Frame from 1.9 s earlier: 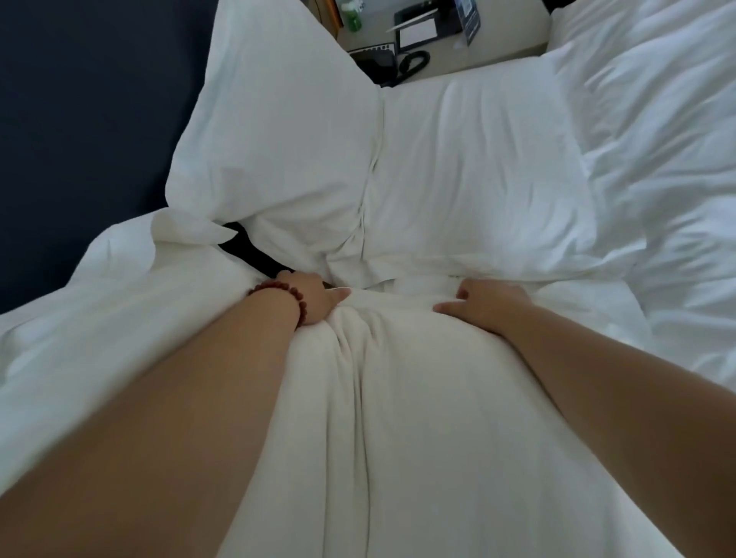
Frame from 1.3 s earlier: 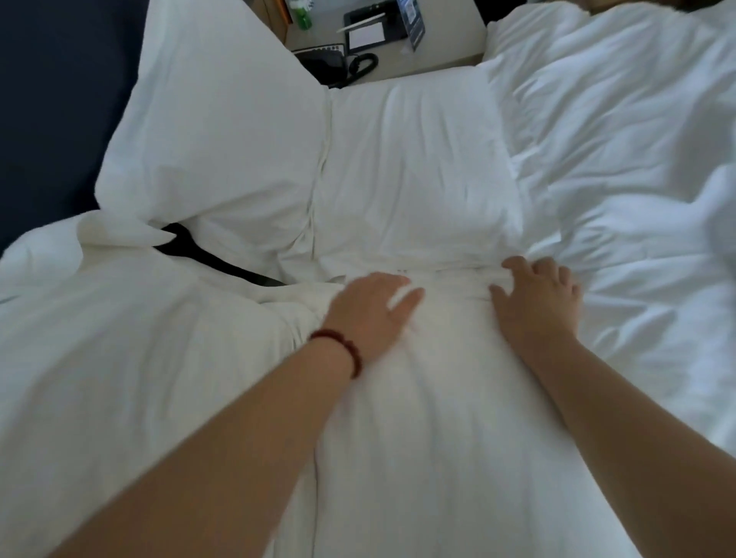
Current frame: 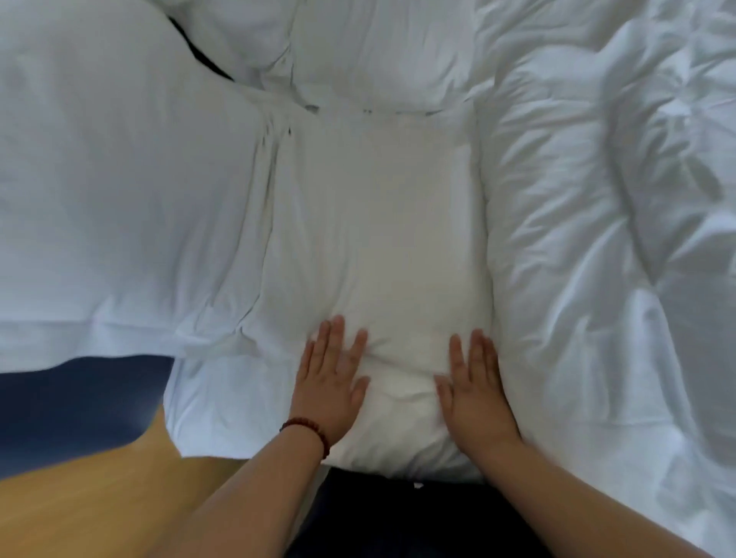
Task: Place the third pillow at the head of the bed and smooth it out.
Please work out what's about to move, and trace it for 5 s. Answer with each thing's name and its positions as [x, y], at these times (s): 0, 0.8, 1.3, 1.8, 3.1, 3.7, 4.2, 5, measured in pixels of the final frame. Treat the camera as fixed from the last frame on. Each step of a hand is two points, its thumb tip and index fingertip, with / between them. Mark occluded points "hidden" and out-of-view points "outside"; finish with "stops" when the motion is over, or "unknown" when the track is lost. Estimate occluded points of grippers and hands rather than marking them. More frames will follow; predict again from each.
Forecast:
white pillow: [121, 190] [121, 190] [156, 176] [195, 174] [181, 208] [163, 203] [177, 192] [155, 183]
left hand: [364, 376]/[359, 327] [335, 389]/[340, 388] [198, 333]/[215, 332] [163, 346]/[171, 351] outside outside outside outside
right hand: [438, 373]/[458, 339] [445, 411]/[445, 437] [359, 431]/[370, 377] [263, 359]/[272, 385] outside outside outside outside

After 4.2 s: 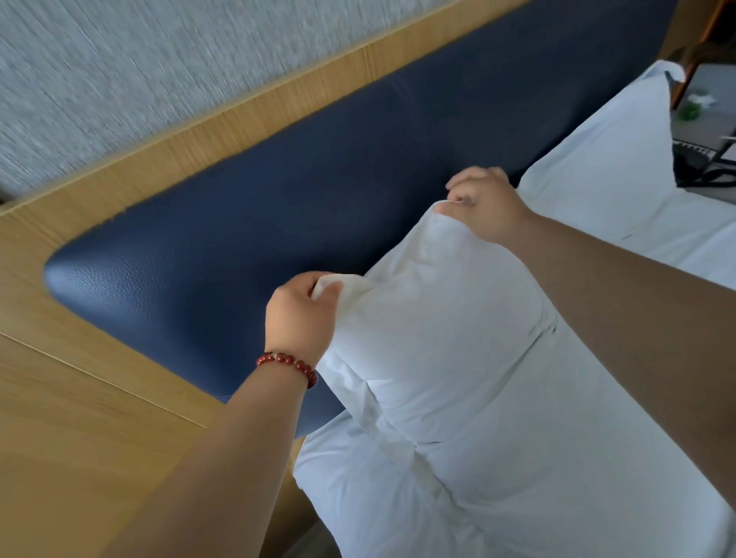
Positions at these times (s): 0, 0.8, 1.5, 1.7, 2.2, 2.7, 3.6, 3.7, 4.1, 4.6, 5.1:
white pillow: [443, 316] [444, 305] [459, 314] [460, 318] [454, 315] [452, 315] [446, 318] [445, 315] [432, 316] stops
left hand: [329, 283]/[336, 289] [351, 269]/[349, 251] [468, 203]/[454, 193] [453, 196]/[460, 205] [449, 208]/[449, 218] [440, 211]/[444, 211] [471, 274]/[448, 238] [462, 278]/[438, 251] [411, 299]/[376, 286] [326, 339]/[315, 311] [371, 349]/[349, 301]
right hand: [441, 203]/[465, 216] [478, 191]/[481, 190] [501, 175]/[510, 185] [522, 198]/[524, 204] [507, 182]/[509, 189] [537, 164]/[530, 171] [533, 226]/[537, 208] [511, 216]/[517, 192] [461, 256]/[465, 226] [378, 311]/[381, 280] [404, 281]/[410, 253]

